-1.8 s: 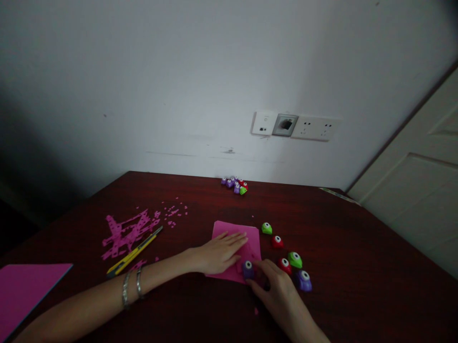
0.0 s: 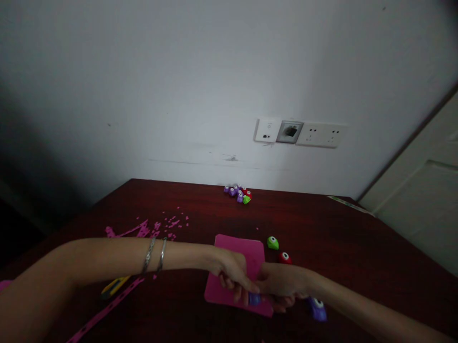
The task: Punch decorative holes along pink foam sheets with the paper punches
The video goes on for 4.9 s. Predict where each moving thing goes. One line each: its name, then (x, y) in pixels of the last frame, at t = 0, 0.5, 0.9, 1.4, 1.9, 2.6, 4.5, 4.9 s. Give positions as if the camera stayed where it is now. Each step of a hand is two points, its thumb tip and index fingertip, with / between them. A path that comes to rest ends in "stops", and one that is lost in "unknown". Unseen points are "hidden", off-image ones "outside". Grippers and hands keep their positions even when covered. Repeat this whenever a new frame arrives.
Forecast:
purple paper punch: (254, 297) (254, 298) (253, 299) (252, 296) (289, 301) (331, 296) stops
small pink foam sheet with punched holes: (251, 268) (251, 268) (250, 277) stops
left hand: (268, 298)/(244, 305) (260, 289)/(244, 288) (247, 275)/(245, 269) (247, 275)/(245, 268) (247, 275)/(244, 268) (247, 277)/(245, 269) (228, 191)/(226, 188) (226, 184)/(225, 185)

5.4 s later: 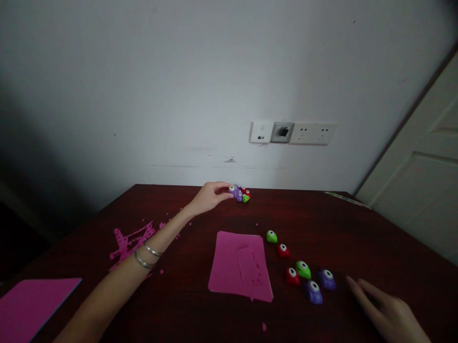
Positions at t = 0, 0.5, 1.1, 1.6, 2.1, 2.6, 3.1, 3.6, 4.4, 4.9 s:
purple paper punch: (233, 191) (244, 232) (258, 277) (264, 268) (268, 277) (266, 278) (263, 285) (262, 285) (263, 276) (262, 276)
small pink foam sheet with punched holes: (250, 267) (250, 267) (250, 267) (250, 267) (250, 267) (250, 268) (250, 268) (246, 249) (251, 255) (252, 256)
left hand: (233, 195)/(235, 189) (244, 237)/(251, 231) (254, 281)/(269, 271) (251, 254)/(260, 247) (251, 263)/(255, 247) (250, 264)/(256, 245) (243, 263)/(248, 250) (243, 245)/(239, 244) (246, 250)/(244, 249) (248, 253)/(245, 251)
right hand: (350, 290)/(344, 283) (347, 289)/(344, 284) (265, 290)/(255, 270) (264, 280)/(263, 271) (270, 284)/(270, 283) (271, 288)/(268, 284) (271, 293)/(264, 287) (267, 294)/(262, 286) (266, 283)/(268, 285) (265, 283)/(268, 285)

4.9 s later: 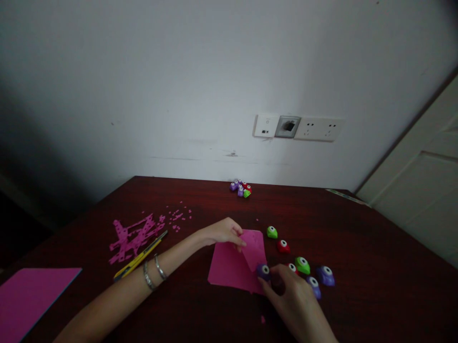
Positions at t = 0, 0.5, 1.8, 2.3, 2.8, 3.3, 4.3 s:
purple paper punch: (263, 272) (259, 277) (257, 278) (257, 277) (254, 275) stops
left hand: (249, 249)/(246, 246) (253, 255)/(241, 251) (253, 247)/(251, 244) (234, 250)/(243, 251) (234, 259)/(242, 261) (234, 258)/(241, 261) (235, 264)/(252, 256)
right hand: (265, 277)/(267, 279) (260, 282)/(265, 287) (264, 287)/(265, 283) (269, 283)/(260, 273) (263, 283)/(260, 282) (263, 282)/(257, 275) (262, 284)/(257, 277)

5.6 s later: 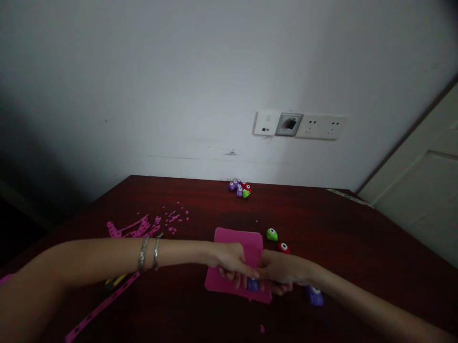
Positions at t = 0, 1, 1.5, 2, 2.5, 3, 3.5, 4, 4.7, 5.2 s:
purple paper punch: (253, 283) (252, 286) (253, 284) (252, 280) (262, 292) (305, 239) stops
small pink foam sheet with punched holes: (251, 257) (251, 257) (253, 265) (253, 262) (255, 267) stops
left hand: (265, 280)/(244, 289) (262, 282)/(244, 277) (252, 257)/(253, 251) (252, 258)/(252, 250) (253, 259)/(251, 251) (253, 259)/(252, 251) (253, 260)/(253, 251) (252, 259)/(251, 251) (251, 254)/(248, 235) (230, 193)/(227, 187)

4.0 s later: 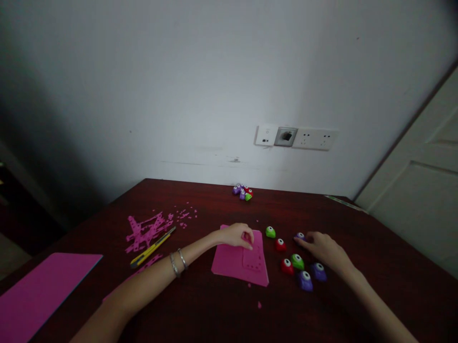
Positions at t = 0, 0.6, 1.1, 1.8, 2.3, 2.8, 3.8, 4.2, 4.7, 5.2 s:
purple paper punch: (236, 191) (236, 191) (236, 191) (236, 189) (237, 189) (253, 217) (258, 227) (269, 243) stops
small pink foam sheet with punched holes: (252, 257) (252, 257) (252, 257) (252, 257) (252, 257) (252, 257) (252, 257) (252, 257) (253, 250) (246, 238)
left hand: (253, 251)/(252, 245) (252, 246)/(249, 232) (234, 196)/(232, 191) (238, 193)/(235, 192) (238, 191)/(236, 191) (252, 223)/(251, 219) (254, 232)/(253, 226) (246, 241)/(252, 237) (247, 245)/(250, 238) (238, 232)/(236, 236)
right hand: (296, 238)/(305, 247) (296, 237)/(305, 246) (304, 230)/(309, 242) (304, 230)/(310, 244) (306, 225)/(308, 233) (276, 233)/(274, 242) (256, 227)/(260, 235) (267, 243)/(272, 254) (268, 245)/(270, 255) (267, 248)/(268, 254)

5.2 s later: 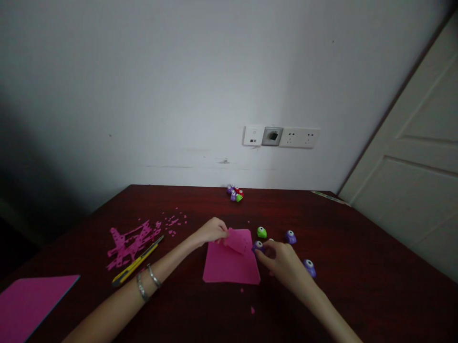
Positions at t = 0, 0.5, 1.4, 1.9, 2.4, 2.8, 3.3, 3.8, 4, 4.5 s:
purple paper punch: (258, 247) (255, 252) (255, 251) (255, 248) (255, 248) (253, 253) (249, 259) stops
small pink foam sheet with punched holes: (237, 242) (237, 247) (235, 237) (236, 239) (237, 240) (238, 243) (237, 250) (236, 253) stops
left hand: (229, 235)/(228, 240) (230, 249)/(227, 239) (231, 239)/(229, 236) (231, 241)/(230, 237) (231, 242)/(231, 238) (233, 246)/(233, 242) (232, 253)/(231, 250) (231, 255)/(232, 241) (235, 257)/(245, 246) (236, 261)/(249, 250)
right hand: (258, 250)/(260, 256) (255, 253)/(260, 262) (256, 254)/(256, 259) (254, 250)/(258, 260) (254, 248)/(258, 258) (252, 253)/(257, 264) (249, 258)/(254, 269) (248, 265)/(255, 269) (253, 267)/(250, 263) (253, 267)/(251, 267)

